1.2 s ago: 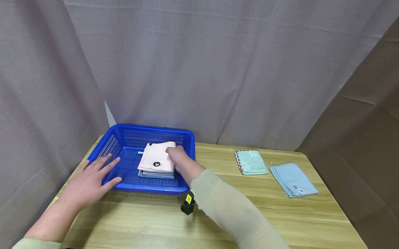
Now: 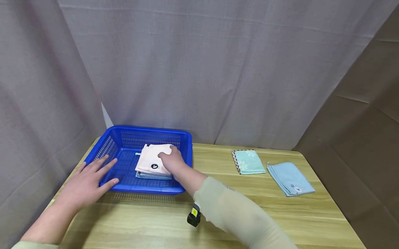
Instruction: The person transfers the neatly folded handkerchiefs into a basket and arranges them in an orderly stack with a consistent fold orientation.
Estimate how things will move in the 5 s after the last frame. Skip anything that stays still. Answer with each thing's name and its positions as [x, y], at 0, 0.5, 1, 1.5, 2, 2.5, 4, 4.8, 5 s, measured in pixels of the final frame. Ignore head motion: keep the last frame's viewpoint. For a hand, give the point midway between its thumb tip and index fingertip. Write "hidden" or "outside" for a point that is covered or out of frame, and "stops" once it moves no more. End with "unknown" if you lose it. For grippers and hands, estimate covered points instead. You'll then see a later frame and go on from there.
right hand: [173, 149] [166, 152] [165, 162] [167, 169] [177, 175] [188, 179] [218, 183] [228, 180] [230, 179]

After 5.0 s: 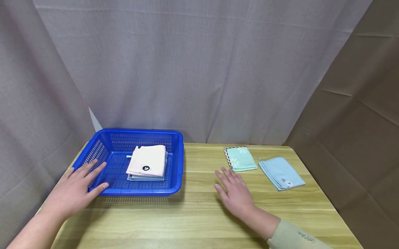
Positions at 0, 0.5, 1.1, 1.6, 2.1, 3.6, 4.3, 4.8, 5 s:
right hand: [222, 177] [228, 174] [236, 169] unknown

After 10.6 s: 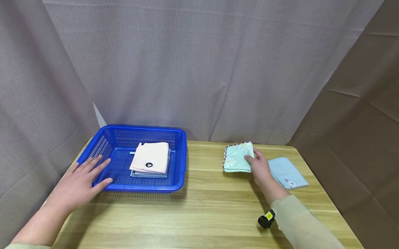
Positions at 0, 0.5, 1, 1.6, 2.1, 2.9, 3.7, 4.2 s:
mint floral handkerchief with striped edge: [239, 157] [233, 157] [228, 155] [222, 152] [215, 151] [201, 147] [183, 147] [170, 146]
right hand: [254, 151] [248, 150] [243, 148] [237, 145] [231, 143] [217, 140] [200, 139] [189, 138]

